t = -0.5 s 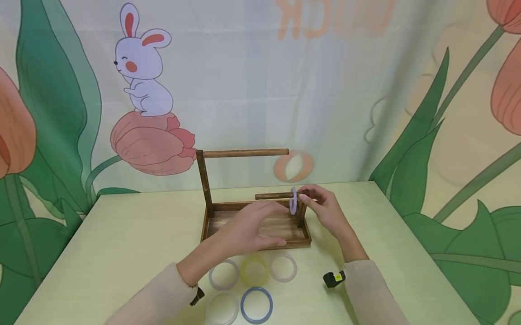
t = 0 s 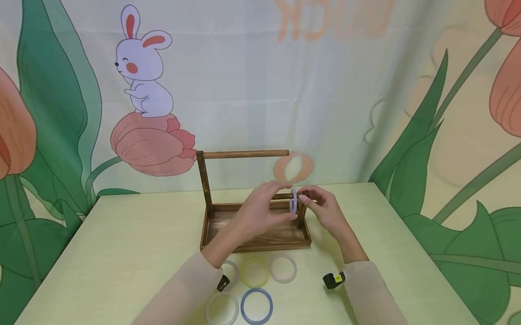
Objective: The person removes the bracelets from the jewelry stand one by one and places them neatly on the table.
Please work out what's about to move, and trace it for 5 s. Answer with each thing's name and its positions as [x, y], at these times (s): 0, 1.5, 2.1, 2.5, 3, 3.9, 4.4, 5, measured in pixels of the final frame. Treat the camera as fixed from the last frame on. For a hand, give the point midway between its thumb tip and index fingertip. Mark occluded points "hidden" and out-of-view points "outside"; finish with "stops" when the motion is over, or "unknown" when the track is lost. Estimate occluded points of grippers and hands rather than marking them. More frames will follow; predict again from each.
pale purple bangle: [293, 201] [295, 199] [296, 199] [295, 199] [291, 198] [271, 198] [260, 199] [250, 201]
left hand: [292, 198] [297, 196] [296, 196] [296, 195] [293, 194] [274, 194] [263, 194] [253, 197]

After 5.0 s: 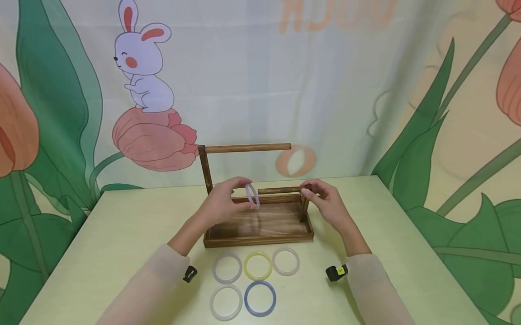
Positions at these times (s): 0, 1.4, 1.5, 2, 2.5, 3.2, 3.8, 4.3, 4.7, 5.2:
pale purple bangle: [252, 196] [268, 228] [273, 237] [290, 271] [295, 286] [291, 289] [290, 292] stops
left hand: [255, 192] [268, 222] [274, 227] [290, 260] [295, 272] [290, 275] [288, 280] stops

